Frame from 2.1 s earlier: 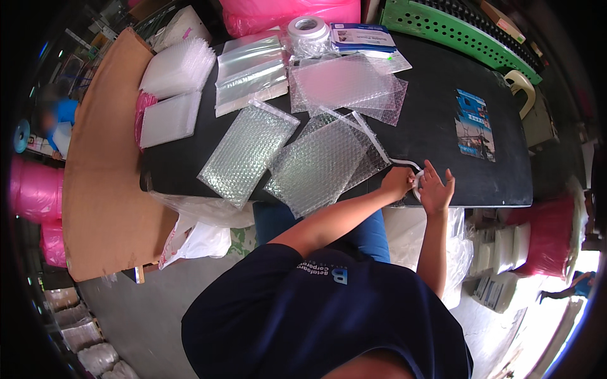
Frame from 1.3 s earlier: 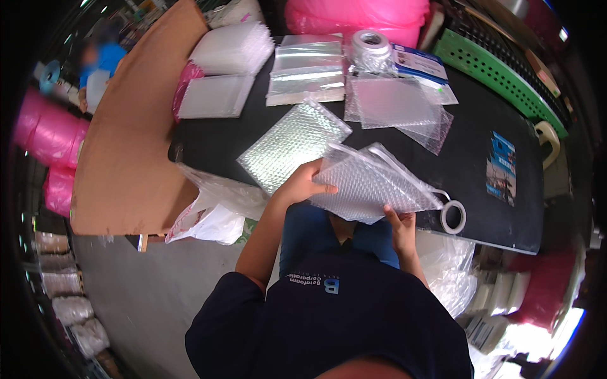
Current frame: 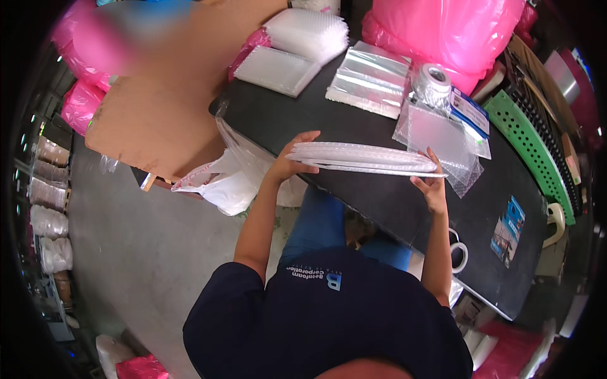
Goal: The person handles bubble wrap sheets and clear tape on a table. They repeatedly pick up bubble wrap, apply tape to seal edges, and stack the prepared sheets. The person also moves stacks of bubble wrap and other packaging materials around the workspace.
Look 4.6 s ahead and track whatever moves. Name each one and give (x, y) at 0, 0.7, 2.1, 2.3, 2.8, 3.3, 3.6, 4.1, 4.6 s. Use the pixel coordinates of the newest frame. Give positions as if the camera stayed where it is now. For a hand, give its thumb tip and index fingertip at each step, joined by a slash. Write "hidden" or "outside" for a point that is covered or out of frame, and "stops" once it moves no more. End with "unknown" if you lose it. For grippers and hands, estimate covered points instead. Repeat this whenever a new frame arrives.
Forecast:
stack of taped bubble wrap pouches: (365, 158) (367, 155) (346, 136) (318, 88) (282, 70) (282, 72) (284, 73) (272, 52) (352, 124)
left hand: (318, 172)/(317, 137) (332, 167)/(327, 139) (280, 121)/(267, 114) (281, 126)/(262, 121) stops
right hand: (409, 180)/(426, 150) (398, 179)/(413, 153) (385, 146)/(384, 141) (365, 93)/(364, 93) (303, 63)/(306, 67) (309, 60)/(310, 68) (310, 64)/(318, 69) (305, 56)/(304, 61) (400, 144)/(391, 143)

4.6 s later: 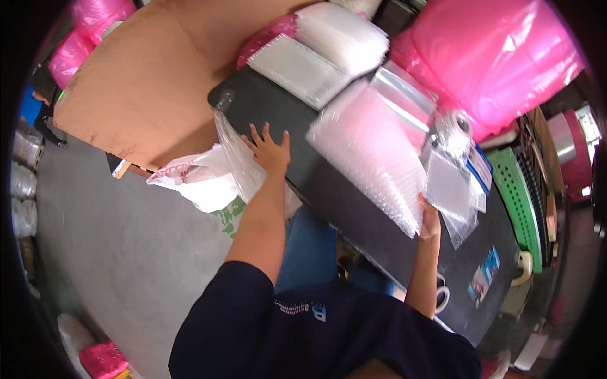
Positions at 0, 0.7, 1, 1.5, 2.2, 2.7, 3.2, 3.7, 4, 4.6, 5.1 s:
stack of taped bubble wrap pouches: (372, 156) (386, 198) (401, 206) (448, 197) (375, 203) (392, 209) (385, 208) (417, 220) (394, 211) (348, 138) (297, 66)
left hand: (287, 134)/(267, 124) (357, 182)/(347, 160) (373, 195)/(372, 182) (401, 193)/(402, 180) (353, 170)/(340, 155) (358, 192)/(361, 157) (374, 189)/(377, 180) (368, 228)/(396, 203) (375, 210)/(390, 183) (270, 140)/(251, 150) (268, 143)/(254, 154)
right hand: (418, 193)/(407, 187) (401, 234)/(405, 214) (424, 224)/(456, 211) (478, 230)/(478, 218) (401, 231)/(404, 231) (416, 243)/(430, 232) (398, 252)/(404, 237) (432, 243)/(462, 205) (413, 237)/(425, 221) (395, 151)/(406, 129) (331, 54)/(326, 63)

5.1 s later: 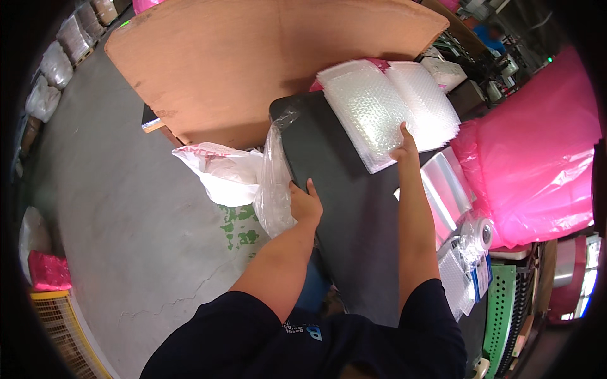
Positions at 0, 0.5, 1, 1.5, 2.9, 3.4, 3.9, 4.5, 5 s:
white tape roll: hidden hidden hidden hidden (381, 367) (405, 367) (396, 368) outside (396, 371)
loose bunch of bubble wrap sheets: (455, 281) (455, 281) (455, 281) (455, 281) (417, 296) (398, 296) (385, 274) (378, 267) (378, 267)
single bubble wrap pouch: hidden hidden hidden hidden hidden hidden (360, 268) (376, 314) (389, 321)
left hand: (309, 180)/(290, 183) (309, 180)/(290, 182) (306, 179)/(287, 182) (303, 178)/(284, 182) (387, 281)/(388, 267) (394, 303)/(396, 293) (380, 275)/(402, 237) (395, 310)/(409, 304) (412, 330)/(405, 328)
right hand: (403, 120)/(393, 124) (403, 129)/(397, 135) (347, 144)/(345, 131) (360, 158)/(364, 137) (386, 371)/(401, 370) (414, 374)/(422, 369) (407, 374)/(414, 368) outside (404, 375)/(411, 370)

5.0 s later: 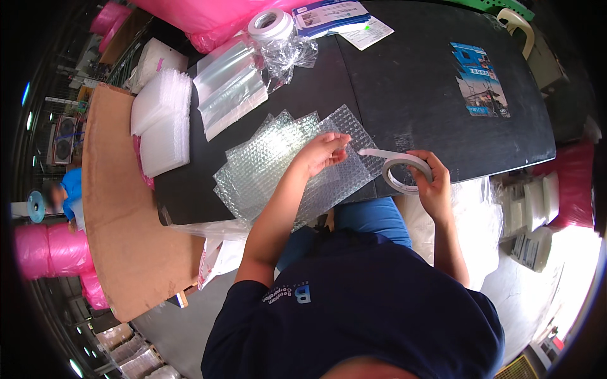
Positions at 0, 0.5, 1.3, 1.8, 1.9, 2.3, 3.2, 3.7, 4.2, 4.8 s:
white tape roll: (407, 174) (403, 182) (394, 179) (394, 176) (394, 175) (394, 176) (419, 155) (415, 155) (412, 157) (409, 157)
single bubble wrap pouch: (324, 166) (324, 166) (328, 165) (327, 164) (328, 163) (324, 164) (320, 164) (320, 164) (332, 166) (333, 153)
left hand: (349, 139)/(351, 143) (349, 121)/(348, 118) (340, 115)/(331, 105) (341, 113)/(332, 105) (342, 113)/(335, 106) (362, 135)/(345, 115) (376, 147)/(371, 142) (376, 147)/(370, 140) (380, 168)/(376, 143) (373, 150)/(377, 137)
right hand: (415, 167)/(410, 155) (400, 183)/(397, 165) (392, 185)/(390, 178) (390, 181)/(395, 183) (390, 180)/(396, 182) (390, 180)/(396, 183) (387, 152)/(385, 148) (384, 151)/(386, 149) (390, 141)/(391, 139) (407, 135)/(401, 130)

